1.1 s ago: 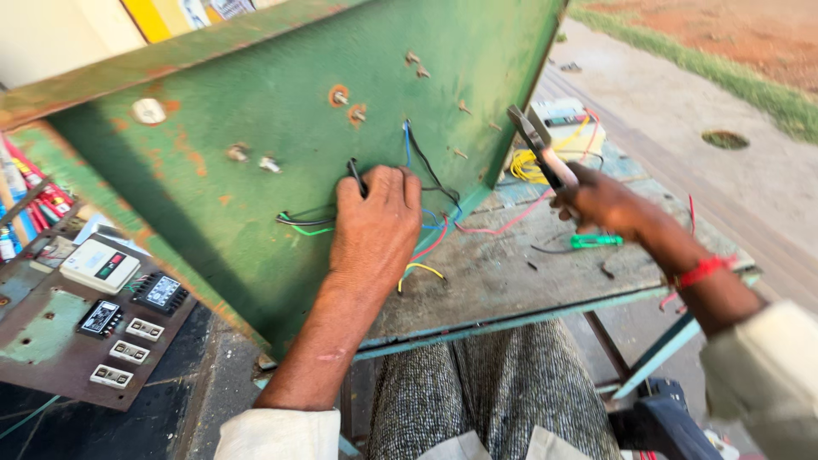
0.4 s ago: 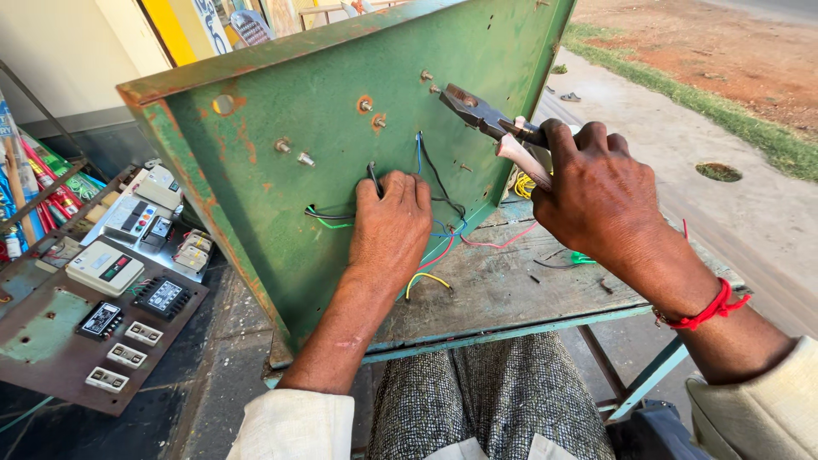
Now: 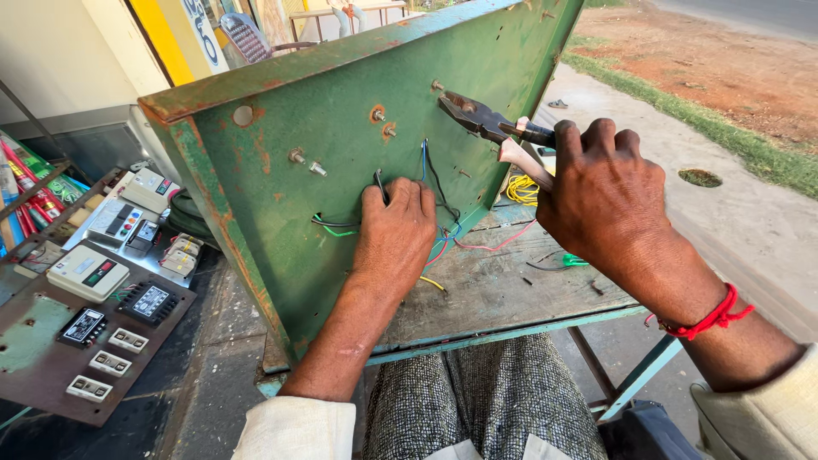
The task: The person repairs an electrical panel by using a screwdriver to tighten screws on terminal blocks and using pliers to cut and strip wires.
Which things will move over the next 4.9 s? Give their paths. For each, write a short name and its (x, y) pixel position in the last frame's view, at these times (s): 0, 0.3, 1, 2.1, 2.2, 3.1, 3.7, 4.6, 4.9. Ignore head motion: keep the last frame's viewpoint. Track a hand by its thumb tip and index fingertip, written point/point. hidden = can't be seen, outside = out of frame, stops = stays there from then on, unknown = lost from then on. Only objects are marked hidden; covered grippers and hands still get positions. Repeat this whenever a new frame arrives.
pliers with pale handles: (501, 133) (505, 135) (513, 138) (502, 123) (502, 125) (457, 181) (458, 176) (469, 184) (475, 199)
green metal panel: (368, 166) (372, 169) (370, 170) (372, 168) (373, 169) (382, 172) stops
left hand: (416, 221)/(412, 192) (419, 220)/(415, 192) (413, 221)/(410, 200) (415, 222)/(410, 200) (415, 222)/(410, 201) (415, 226)/(410, 209) stops
right hand: (546, 185)/(573, 143) (526, 170)/(576, 149) (544, 192)/(557, 140) (540, 183)/(576, 140) (540, 185)/(564, 145) (497, 255)/(507, 179) (494, 241)/(525, 178) (488, 240)/(518, 186) (491, 265)/(490, 212)

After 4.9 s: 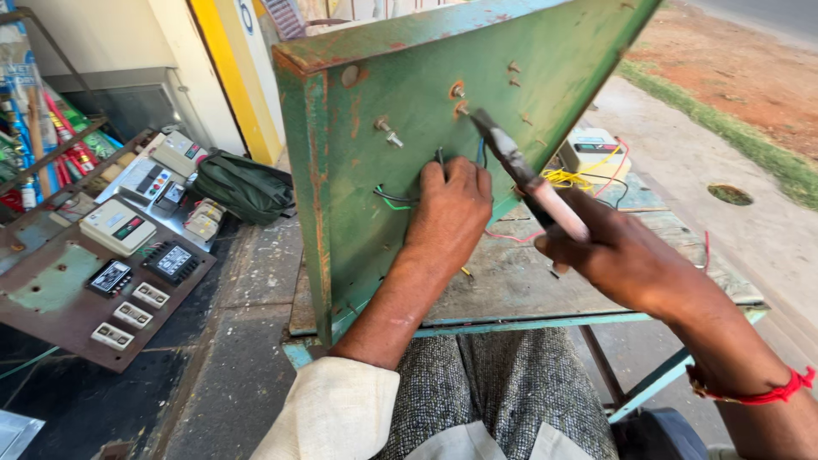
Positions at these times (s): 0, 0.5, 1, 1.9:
pliers with pale handles: (527, 179) (584, 251) (571, 244) (575, 249)
green metal panel: (438, 146) (368, 138) (397, 145) (400, 148)
left hand: (468, 199)/(465, 181) (459, 184)/(453, 162) (482, 195)/(480, 167) (486, 198)/(485, 170)
right hand: (545, 241)/(544, 191) (581, 279)/(602, 268) (561, 246)/(574, 226) (516, 249)/(519, 253)

